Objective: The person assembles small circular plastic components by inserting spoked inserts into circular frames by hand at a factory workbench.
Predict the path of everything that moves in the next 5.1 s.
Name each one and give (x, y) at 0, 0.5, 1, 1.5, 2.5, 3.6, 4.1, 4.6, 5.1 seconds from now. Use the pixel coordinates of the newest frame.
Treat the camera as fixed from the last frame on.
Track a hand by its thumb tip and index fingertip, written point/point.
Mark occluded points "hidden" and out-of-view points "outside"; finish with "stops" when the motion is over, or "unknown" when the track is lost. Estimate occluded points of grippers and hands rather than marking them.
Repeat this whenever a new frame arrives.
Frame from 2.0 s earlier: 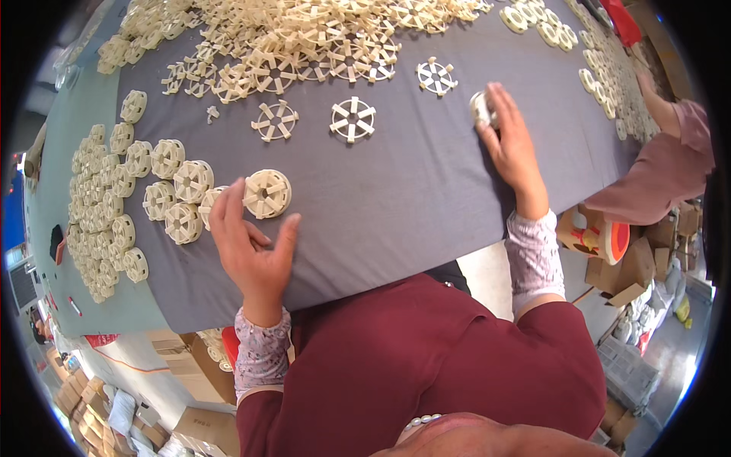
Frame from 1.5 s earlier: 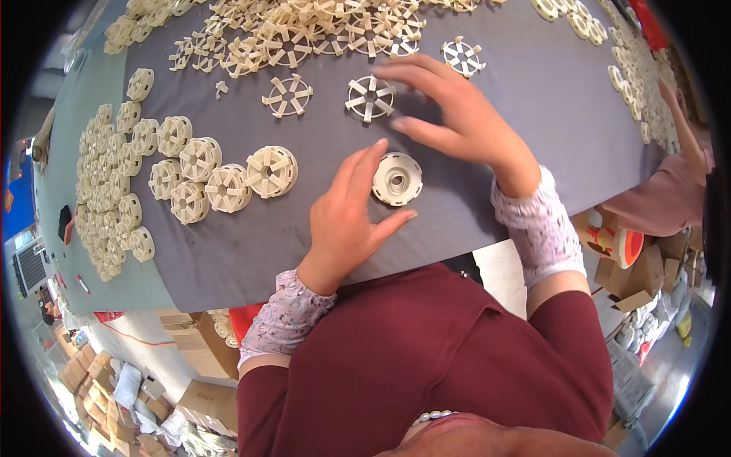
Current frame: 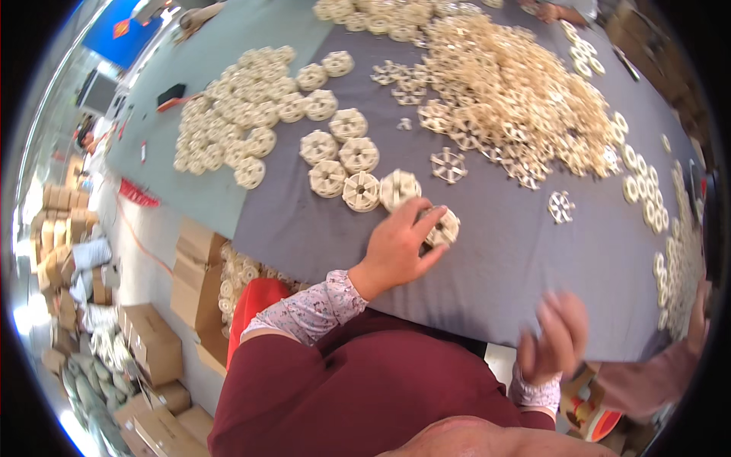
cream circular plastic frame: (441, 227) (342, 120) (311, 84) hidden hidden hidden hidden hidden hidden
cream spoked insert: (441, 225) (342, 118) (310, 83) hidden hidden hidden hidden hidden hidden
assembled cream plastic wheel: (400, 190) (400, 190) (345, 79) hidden hidden hidden hidden hidden hidden
assembled cream plastic wheel: (362, 191) (313, 108) (300, 110) hidden hidden hidden hidden hidden hidden
cream circular plastic frame: hidden hidden hidden hidden hidden (634, 245) (564, 237) (535, 240) (460, 268)
cream spoked insert: (561, 207) (561, 207) (561, 207) (561, 207) (561, 207) (561, 207) (561, 207) (561, 207) (511, 207)
cream circular plastic frame: hidden hidden hidden hidden hidden (625, 219) (581, 201) (547, 194) (547, 194)
cream circular plastic frame: hidden hidden hidden hidden hidden (640, 273) (596, 282) (571, 299) (571, 299)
cream circular plastic frame: hidden hidden hidden hidden hidden hidden (604, 248) (567, 250) (567, 250)
cream circular plastic frame: hidden hidden hidden hidden hidden hidden (609, 214) (569, 213) (569, 213)
cream circular plastic frame: hidden hidden hidden hidden hidden hidden (612, 239) (586, 235) (586, 235)
cream circular plastic frame: hidden hidden hidden hidden hidden hidden (622, 214) (588, 202) (590, 203)
left hand: (443, 248)/(446, 207) (349, 144)/(361, 121) (378, 114)/(386, 101) (419, 89)/(412, 74) (375, 77)/(371, 68) (376, 75)/(364, 63) (442, 135)/(432, 103) (528, 271)/(544, 222) (455, 290)/(479, 253)
right hand: (521, 325)/(538, 309) outside outside (505, 289)/(508, 289) (667, 309)/(666, 315) (650, 247)/(657, 234) (593, 248)/(603, 219) (573, 248)/(581, 212) (506, 223)/(515, 203)

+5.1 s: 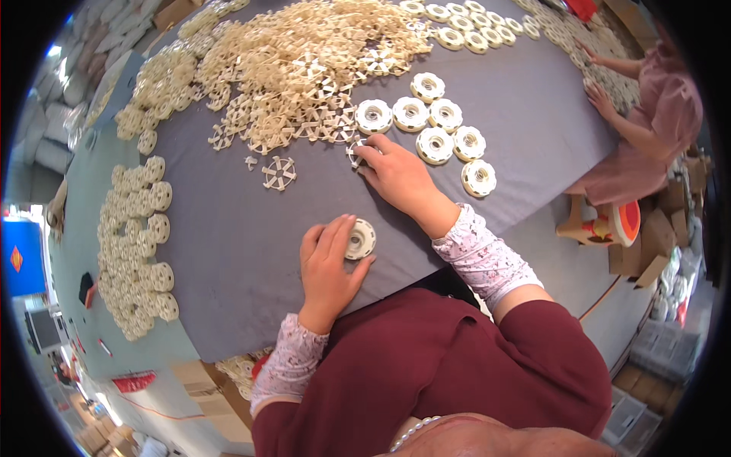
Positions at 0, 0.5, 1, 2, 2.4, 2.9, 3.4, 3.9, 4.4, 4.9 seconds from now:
cream circular plastic frame: (359, 239) (360, 240) (362, 239) (359, 249) (235, 225) (219, 229) stops
cream spoked insert: (361, 154) (401, 199) (400, 200) (357, 247) (234, 224) (218, 229) stops
cream circular plastic frame: (373, 115) (373, 115) (373, 115) (373, 115) (373, 115) (373, 115) (369, 122) (321, 228) (341, 256) (338, 248)
cream spoked insert: hidden hidden hidden hidden hidden (332, 159) (385, 196) (379, 193) (401, 189) (372, 182)
cream spoked insert: hidden hidden hidden hidden hidden (353, 124) (365, 99) (317, 199) (345, 221) (366, 191)
cream spoked insert: hidden hidden hidden hidden hidden (342, 165) (433, 156) stops
cream spoked insert: hidden hidden hidden hidden hidden (324, 150) (395, 195) (386, 194) (408, 181) (373, 172)
left hand: (369, 259)/(355, 218) (368, 265)/(343, 219) (361, 255)/(355, 231) (363, 260)/(346, 218) (268, 243)/(226, 225) (350, 237)/(339, 214) (380, 143)/(366, 113) (330, 247)/(308, 208) (370, 269)/(335, 233) (362, 257)/(347, 239)
right hand: (364, 172)/(356, 151) (404, 204)/(404, 171) (413, 224)/(393, 183) (377, 279)/(357, 223) (338, 128)/(347, 90) (333, 182)/(339, 155) (409, 185)/(396, 197) (386, 219)/(386, 173) (412, 204)/(412, 159) (383, 210)/(378, 167)

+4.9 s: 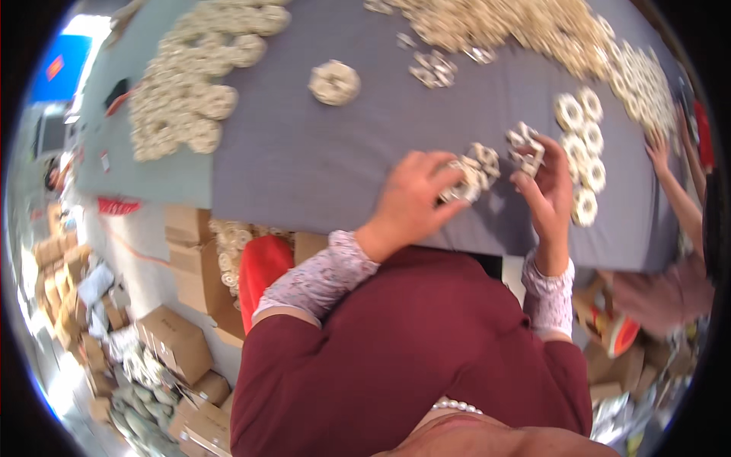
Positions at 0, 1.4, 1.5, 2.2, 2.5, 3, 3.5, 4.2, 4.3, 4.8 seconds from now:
cream circular plastic frame: (460, 181) (465, 186) (464, 186) (464, 183) (463, 169) (395, 103) stops
cream spoked insert: (525, 149) (467, 184) (466, 184) (465, 182) (463, 168) (395, 102) stops
cream circular plastic frame: (585, 207) (585, 207) (585, 207) (585, 207) (585, 207) (548, 191) (502, 196) (481, 195) stops
cream spoked insert: (482, 163) (482, 163) (482, 163) (482, 163) (482, 163) (482, 163) (482, 163) (510, 164) stops
cream spoked insert: (527, 141) (543, 133) stops
left hand: (462, 204)/(462, 178) (453, 208)/(453, 170) (453, 207)/(453, 170) (446, 208)/(448, 162) (437, 202)/(442, 147) (484, 227)/(494, 171) (502, 227)/(505, 163) (473, 202)/(478, 186) (474, 201)/(476, 185) (471, 207)/(482, 185)
right hand: (514, 178)/(529, 140) (459, 220)/(468, 169) (457, 219)/(465, 169) (503, 200)/(513, 170) (514, 191)/(532, 160) (525, 223)/(551, 204) (519, 190)/(518, 181) (505, 191)/(517, 151) stops

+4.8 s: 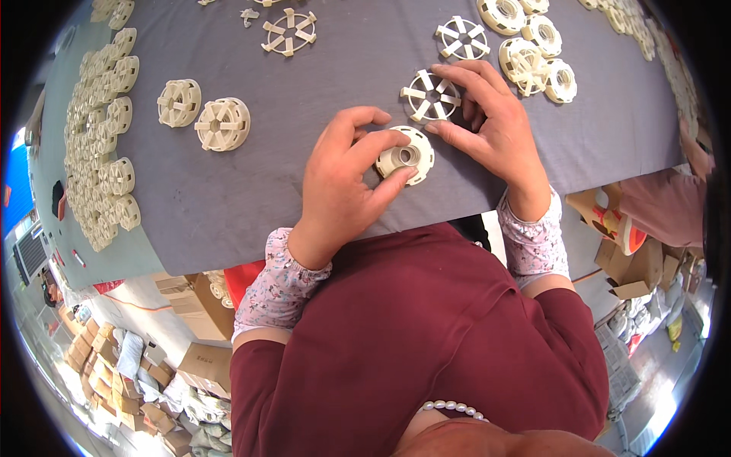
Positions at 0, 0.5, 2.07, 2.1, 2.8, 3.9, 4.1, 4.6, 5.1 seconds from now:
cream circular plastic frame: (404, 155) (402, 157) (261, 101) stops
cream spoked insert: (431, 96) (413, 162) (260, 100) stops
cream circular plastic frame: (521, 59) (521, 59) (465, 102) (454, 111) (431, 135) (429, 130) (428, 131) (286, 106) (254, 103)
cream spoked insert: (529, 70) (529, 70) (563, 97) (555, 101) (478, 133) (435, 134) (428, 131) (285, 104) (253, 102)
cream circular plastic frame: (559, 80) (559, 80) (559, 80) (559, 80) (559, 80) (559, 80) (559, 80) (532, 87) (456, 101)
cream spoked insert: (463, 39) (463, 39) (463, 39) (463, 39) (463, 39) (463, 39) (463, 39) (463, 39) outside
left hand: (399, 171)/(401, 141) (390, 185)/(381, 142) (469, 132)/(472, 73) (456, 145)/(460, 87) (429, 154)/(426, 122) (417, 149)/(414, 100) (418, 150)/(417, 98) (295, 126)/(266, 87) (456, 148)/(437, 67)
right hand: (435, 127)/(436, 73) (437, 189)/(412, 137) (550, 105)/(570, 81) (546, 111)/(571, 84) (473, 162)/(489, 108) (452, 162)/(434, 108) (443, 163)/(430, 108) (509, 113)/(534, 65) (444, 24)/outside

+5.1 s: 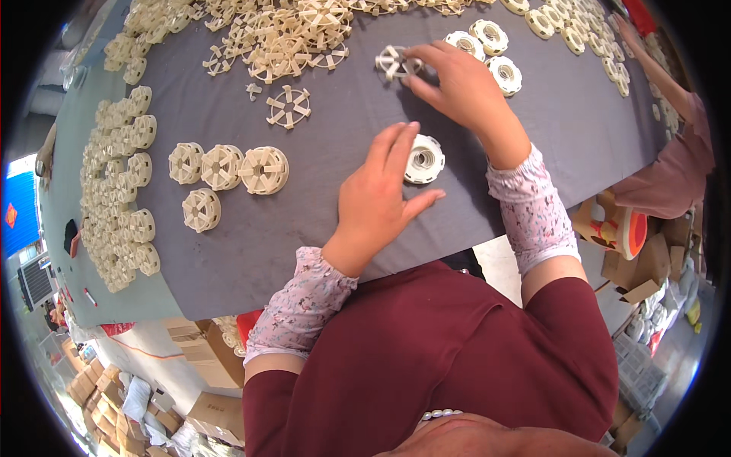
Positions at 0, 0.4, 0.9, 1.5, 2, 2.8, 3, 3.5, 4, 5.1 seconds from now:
cream circular plastic frame: (264, 170) (264, 170) (264, 170) (264, 170) (264, 170) (182, 130) (164, 130) stops
cream spoked insert: (263, 169) (263, 169) (263, 169) (263, 169) (263, 169) (181, 129) (163, 129) stops
cream circular plastic frame: (421, 159) (403, 195) (403, 199) (403, 198) (343, 209) hidden hidden hidden hidden hidden
cream spoked insert: (396, 63) (460, 132) (442, 153) (404, 197) (343, 208) hidden hidden hidden hidden hidden
cream circular plastic frame: (464, 46) (464, 46) (464, 46) (464, 46) (464, 46) (464, 46) (464, 46) (464, 46) (400, 181) (391, 197)
cream spoked insert: (288, 106) (288, 106) (288, 106) (288, 106) (288, 106) (294, 129) (336, 188) (380, 183) (501, 161) (392, 195)
left hand: (436, 195)/(410, 127) (409, 217)/(411, 179) (402, 217)/(408, 188) (392, 215)/(393, 175) (353, 233)/(332, 183) (202, 134)/(200, 109) (233, 129)/(223, 105) (382, 125)/(361, 85) (404, 208)/(396, 157) (403, 224)/(382, 161)
right hand: (416, 84)/(411, 46) (468, 160)/(471, 116) (454, 178)/(447, 132) (423, 221)/(405, 178) (477, 103)/(492, 61) (308, 147)/(292, 134) (384, 177)/(374, 160) (400, 203)/(386, 181) (501, 175)/(507, 135) (417, 236)/(398, 163)

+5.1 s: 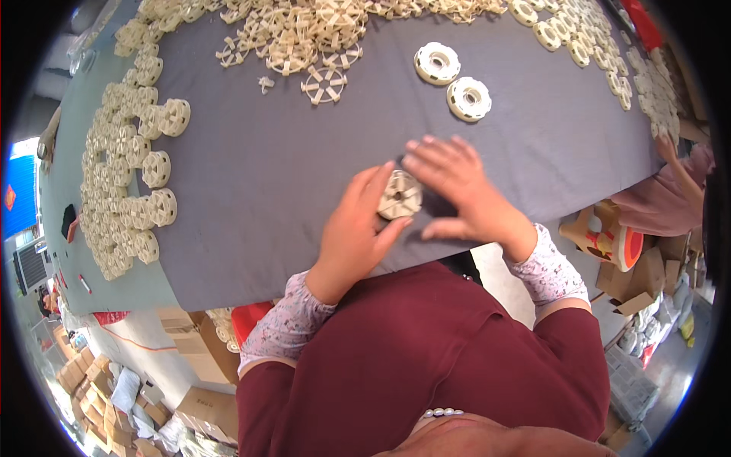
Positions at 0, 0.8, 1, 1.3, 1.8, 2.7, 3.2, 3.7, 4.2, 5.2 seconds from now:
cream circular plastic frame: (397, 195) (242, 173) stops
cream spoked insert: (399, 194) (241, 172) stops
cream circular plastic frame: (468, 99) (391, 181) (384, 194) (385, 193) (383, 194) (382, 196) (307, 171) (210, 153) stops
cream spoked insert: (324, 83) (335, 94) (438, 143) (424, 182) (462, 157) (381, 195) (307, 170) (209, 152) stops
cream circular plastic frame: (436, 64) (436, 64) (436, 64) (436, 64) (436, 64) (436, 64) (438, 64) (390, 135) (385, 188) (385, 195)
cream spoked insert: hidden hidden hidden hidden hidden hidden hidden (345, 15) (435, 115) (386, 193)
left hand: (408, 223)/(390, 160) (398, 210)/(386, 159) (392, 221)/(381, 170) (393, 210)/(389, 179) (386, 210)/(385, 181) (379, 212)/(372, 174) (320, 194)/(292, 147) (406, 185)/(369, 109) (394, 219)/(390, 163) (390, 213)/(375, 165)
right hand: (420, 236)/(405, 164) (357, 112)/(360, 102) (462, 132)/(454, 136) (451, 171)/(454, 124) (457, 182)/(457, 144) (412, 216)/(384, 178) (433, 105)/(426, 56) (341, 31)/outside (438, 137)/(433, 94) (401, 216)/(381, 171)

